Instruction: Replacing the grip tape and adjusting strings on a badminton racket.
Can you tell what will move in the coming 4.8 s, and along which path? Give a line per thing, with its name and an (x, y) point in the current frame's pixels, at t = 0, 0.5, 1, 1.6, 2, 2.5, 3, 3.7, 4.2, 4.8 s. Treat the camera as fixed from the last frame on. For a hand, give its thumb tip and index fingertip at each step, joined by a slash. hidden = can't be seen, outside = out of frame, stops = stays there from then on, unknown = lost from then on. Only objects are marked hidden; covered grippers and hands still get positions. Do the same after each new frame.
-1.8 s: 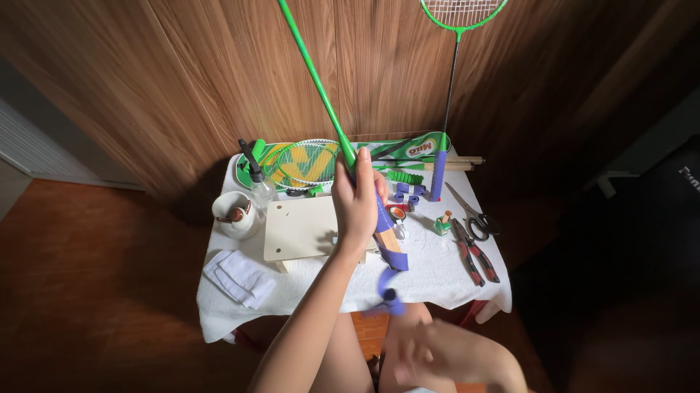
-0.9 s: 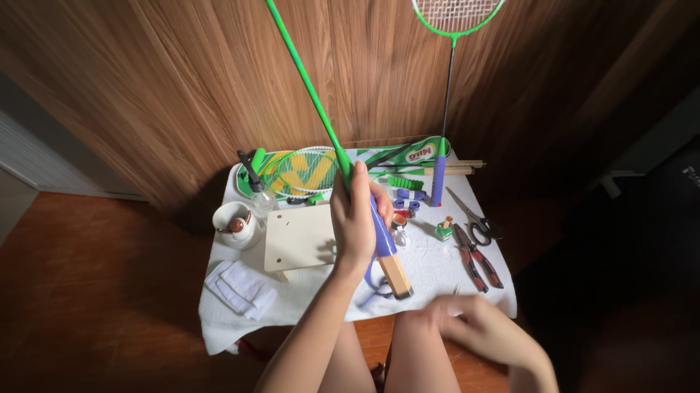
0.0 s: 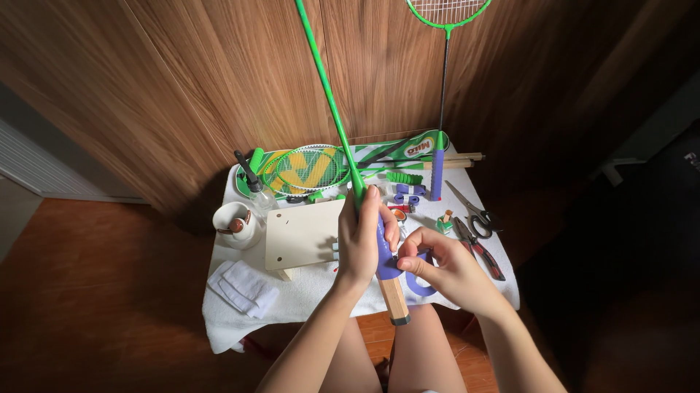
green-shafted badminton racket: (358, 183) (373, 191) (363, 169) (369, 190) (358, 173) (354, 169) (353, 179) (346, 188) (340, 190) (350, 188)
purple grip tape strip: (400, 269) (392, 286) (401, 259) (385, 275) (395, 264) (385, 269) (394, 265) (387, 279) (398, 267) (388, 280)
left hand: (369, 190)/(379, 214) (381, 201)/(390, 211) (366, 180)/(379, 199) (357, 184)/(379, 207) (364, 179)/(382, 195) (352, 174)/(370, 201) (360, 181)/(381, 194) (357, 191)/(364, 217) (366, 184)/(366, 211) (369, 192)/(366, 219)
right hand: (399, 265)/(406, 261) (404, 254)/(392, 252) (383, 264)/(393, 257) (401, 259)/(377, 260) (380, 270)/(392, 265) (399, 257)/(389, 261) (381, 269)/(393, 264) (401, 264)/(376, 258) (393, 267)/(397, 264) (400, 268)/(381, 263)

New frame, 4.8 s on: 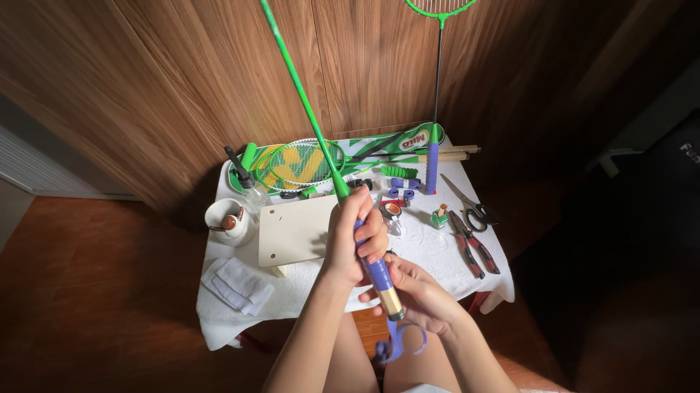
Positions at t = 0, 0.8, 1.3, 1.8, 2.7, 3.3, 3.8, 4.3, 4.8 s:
green-shafted badminton racket: (340, 186) (342, 178) (351, 188) (353, 175) (353, 180) (332, 169) (335, 177) (328, 172) (325, 186)
purple grip tape strip: (382, 278) (403, 268) (385, 285) (396, 260) (396, 265) (397, 283) (402, 265) (397, 270) (380, 288)
left hand: (359, 189)/(357, 218) (364, 175)/(365, 206) (367, 190)/(373, 217) (377, 179)/(376, 186) (384, 183)/(380, 181) (349, 172)/(352, 196) (358, 184)/(359, 197) (350, 177)/(351, 187) (341, 194)/(345, 204)
right hand: (394, 265)/(374, 261) (407, 258)/(407, 260) (395, 272)/(372, 264) (385, 265)/(394, 261) (385, 264)/(394, 265) (394, 257)/(397, 265) (394, 262)/(397, 265) (401, 262)/(407, 267) (391, 270)/(380, 272)

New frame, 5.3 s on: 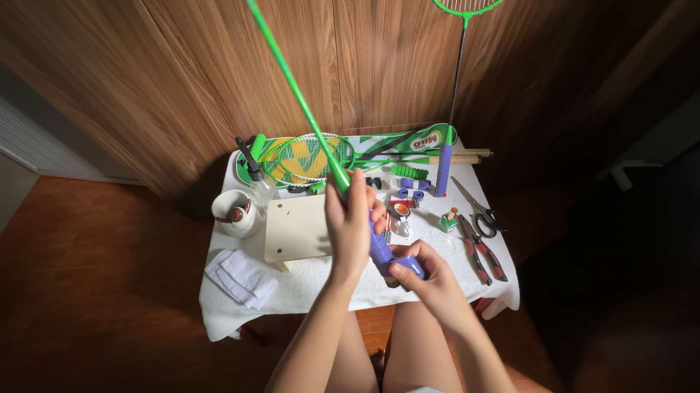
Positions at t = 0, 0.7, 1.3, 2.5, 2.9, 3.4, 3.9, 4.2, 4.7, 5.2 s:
green-shafted badminton racket: (340, 177) (337, 177) (339, 164) (351, 153) (356, 155) (324, 143) (345, 147) (347, 148) (348, 153) (318, 165)
purple grip tape strip: (405, 266) (388, 286) (412, 262) (383, 266) (395, 268) (361, 262) (373, 274) (386, 274) (393, 267) (401, 259)
left hand: (361, 175)/(360, 184) (347, 180)/(355, 197) (360, 163)/(360, 172) (373, 180)/(362, 174) (378, 183)/(369, 177) (347, 171)/(344, 159) (363, 178)/(365, 161) (366, 181)/(365, 163) (366, 186)/(369, 166) (347, 176)/(349, 183)
right hand: (392, 268)/(400, 269) (399, 266)/(390, 265) (404, 257)/(411, 261) (392, 266)/(388, 270) (409, 266)/(418, 257) (446, 259)/(435, 245) (384, 276)/(378, 267) (381, 290)/(390, 280) (397, 256)/(395, 259) (388, 262)/(399, 259)

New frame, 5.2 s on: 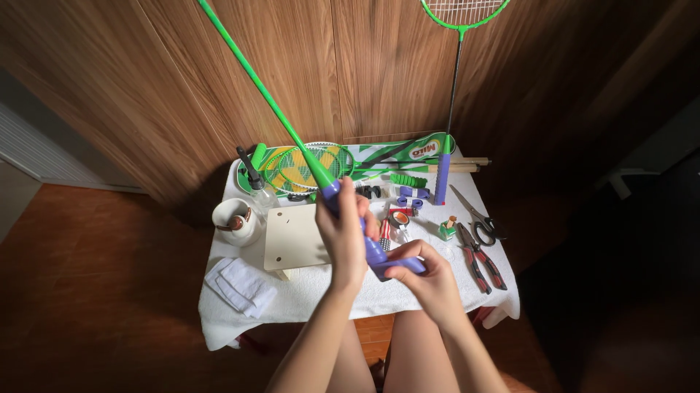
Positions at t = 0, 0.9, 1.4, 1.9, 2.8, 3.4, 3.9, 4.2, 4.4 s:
green-shafted badminton racket: (320, 172) (339, 166) (331, 164) (344, 163) (326, 156) (336, 159) (335, 159) (333, 160) (320, 160)
purple grip tape strip: (401, 265) (402, 269) (396, 272) (397, 275) (374, 272) (406, 270) (397, 270) (400, 279) (384, 284)
left hand: (349, 183)/(351, 190) (368, 180)/(366, 190) (348, 177)/(358, 192) (359, 180)/(378, 191) (349, 174)/(356, 190) (362, 176)/(365, 193) (361, 176)/(364, 197) (360, 177)/(363, 197) (349, 174)/(353, 193)
right hand: (388, 268)/(399, 266) (392, 268)/(401, 267) (409, 261)/(406, 265) (400, 275)/(397, 276) (432, 256)/(421, 250) (394, 280)/(397, 261) (430, 251)/(422, 222) (396, 282)/(392, 234) (397, 309)/(397, 274)

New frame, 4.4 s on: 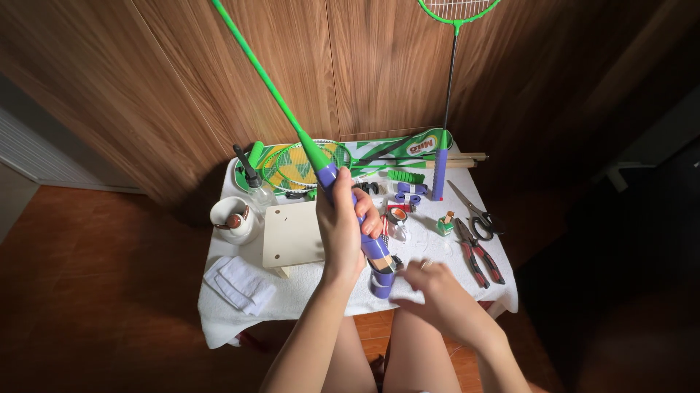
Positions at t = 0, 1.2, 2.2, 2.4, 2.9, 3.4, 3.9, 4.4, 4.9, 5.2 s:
green-shafted badminton racket: (316, 157) (340, 174) (349, 175) (351, 171) (347, 176) (340, 175) (346, 174) (327, 180) (336, 176) (334, 176)
purple grip tape strip: (382, 279) (402, 271) (390, 288) (401, 266) (393, 282) (394, 276) (394, 301) (395, 273) (393, 285) (399, 274)
left hand: (345, 171)/(350, 190) (362, 192)/(370, 205) (381, 199)/(379, 202) (379, 193)/(373, 183) (361, 187)/(367, 201) (372, 193)/(372, 199) (369, 195)/(386, 201) (352, 186)/(353, 201) (358, 186)/(365, 199) (370, 185)/(365, 186)
right hand: (395, 305)/(394, 271) (408, 252)/(392, 248) (395, 267)/(379, 261) (383, 266)/(395, 265) (395, 268)/(393, 269) (385, 276)/(398, 274) (402, 283)/(377, 271) (386, 278)/(391, 272) (399, 273)/(385, 269) (387, 276)/(397, 272)

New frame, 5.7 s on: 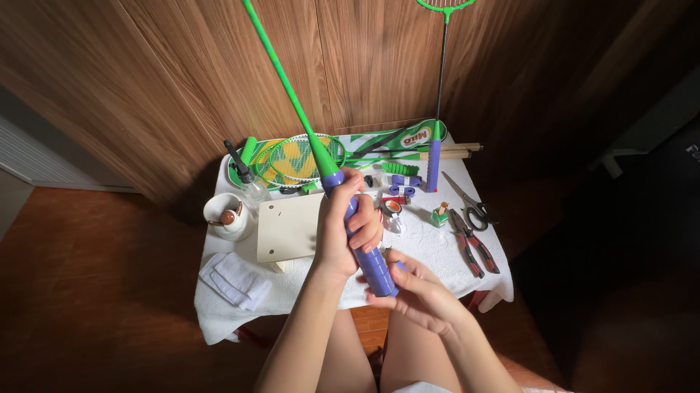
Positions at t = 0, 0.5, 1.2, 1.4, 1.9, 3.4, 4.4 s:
green-shafted badminton racket: (323, 162) (326, 165) (319, 155) (319, 155) (334, 146) (313, 150) (307, 150)
purple grip tape strip: (386, 281) (395, 272) (392, 271) (389, 272) (387, 280) (383, 272) (385, 265)
left hand: (353, 179)/(358, 187) (357, 177)/(355, 187) (340, 170)/(347, 190) (341, 171)/(347, 190) (358, 172)/(369, 182) (330, 172)/(350, 169) (338, 168)/(348, 168)
right hand: (396, 265)/(384, 262) (382, 274)/(394, 272) (396, 263)/(399, 267) (394, 265)/(396, 267) (400, 271)/(383, 268) (392, 264)/(384, 265) (396, 263)/(395, 261)

